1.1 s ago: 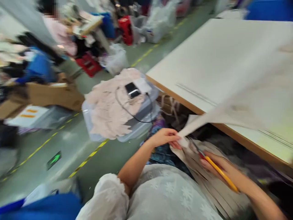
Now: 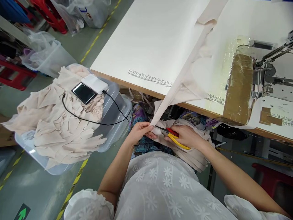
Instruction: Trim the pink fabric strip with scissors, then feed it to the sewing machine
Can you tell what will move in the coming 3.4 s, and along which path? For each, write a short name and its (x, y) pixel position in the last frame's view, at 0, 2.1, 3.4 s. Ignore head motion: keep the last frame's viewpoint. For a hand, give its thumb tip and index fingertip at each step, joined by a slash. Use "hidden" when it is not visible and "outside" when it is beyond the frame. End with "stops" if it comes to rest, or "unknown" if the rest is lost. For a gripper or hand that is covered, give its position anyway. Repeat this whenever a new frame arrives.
yellow and red handled scissors: (173, 136) (174, 138) (167, 133)
pink fabric strip: (188, 73) (162, 73) (176, 63)
left hand: (156, 126)/(155, 131) (144, 129)/(143, 132) (148, 125)/(149, 129)
right hand: (165, 136)/(176, 137) (163, 144)/(171, 143) (158, 136)/(172, 134)

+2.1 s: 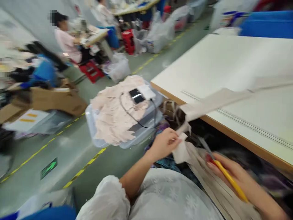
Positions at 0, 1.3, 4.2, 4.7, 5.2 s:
yellow and red handled scissors: (219, 166) (207, 158) hidden hidden (262, 219)
pink fabric strip: (224, 99) (243, 94) hidden (231, 90) (251, 88)
left hand: (185, 141)/(180, 145) (190, 139)/(187, 145) unknown
right hand: (204, 165)/(211, 170) (196, 156)/(213, 162) unknown

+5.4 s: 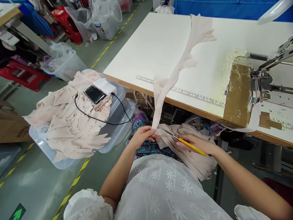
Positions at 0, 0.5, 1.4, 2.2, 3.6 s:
yellow and red handled scissors: (183, 142) (173, 134) (169, 134) (186, 141) (195, 141)
pink fabric strip: (181, 66) (178, 67) (179, 65) (179, 65) (190, 140)
left hand: (157, 130)/(156, 132) (155, 128)/(155, 132) (155, 128)/(155, 133) (145, 116)/(146, 117) (169, 128)/(166, 133)
right hand: (173, 146)/(184, 146) (165, 137)/(176, 136) (163, 136)/(173, 135) (175, 140)/(186, 142) (184, 141)/(191, 144)

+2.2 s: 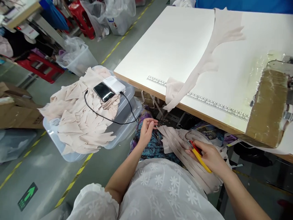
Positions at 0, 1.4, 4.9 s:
yellow and red handled scissors: (197, 153) (208, 155) hidden
pink fabric strip: (201, 66) (207, 159) (182, 149)
left hand: (154, 120)/(154, 121) (181, 137)/(175, 142) (160, 118)/(166, 120)
right hand: (185, 150)/(196, 153) (195, 153)/(202, 157) unknown

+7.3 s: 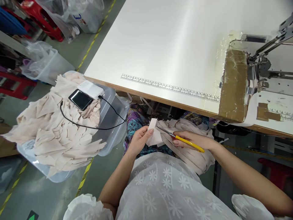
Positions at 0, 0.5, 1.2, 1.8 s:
yellow and red handled scissors: (180, 139) (177, 139) (174, 139) (181, 140)
right hand: (172, 143)/(180, 144) (166, 143)/(178, 141) (165, 142)/(179, 141) (169, 140)/(185, 141)

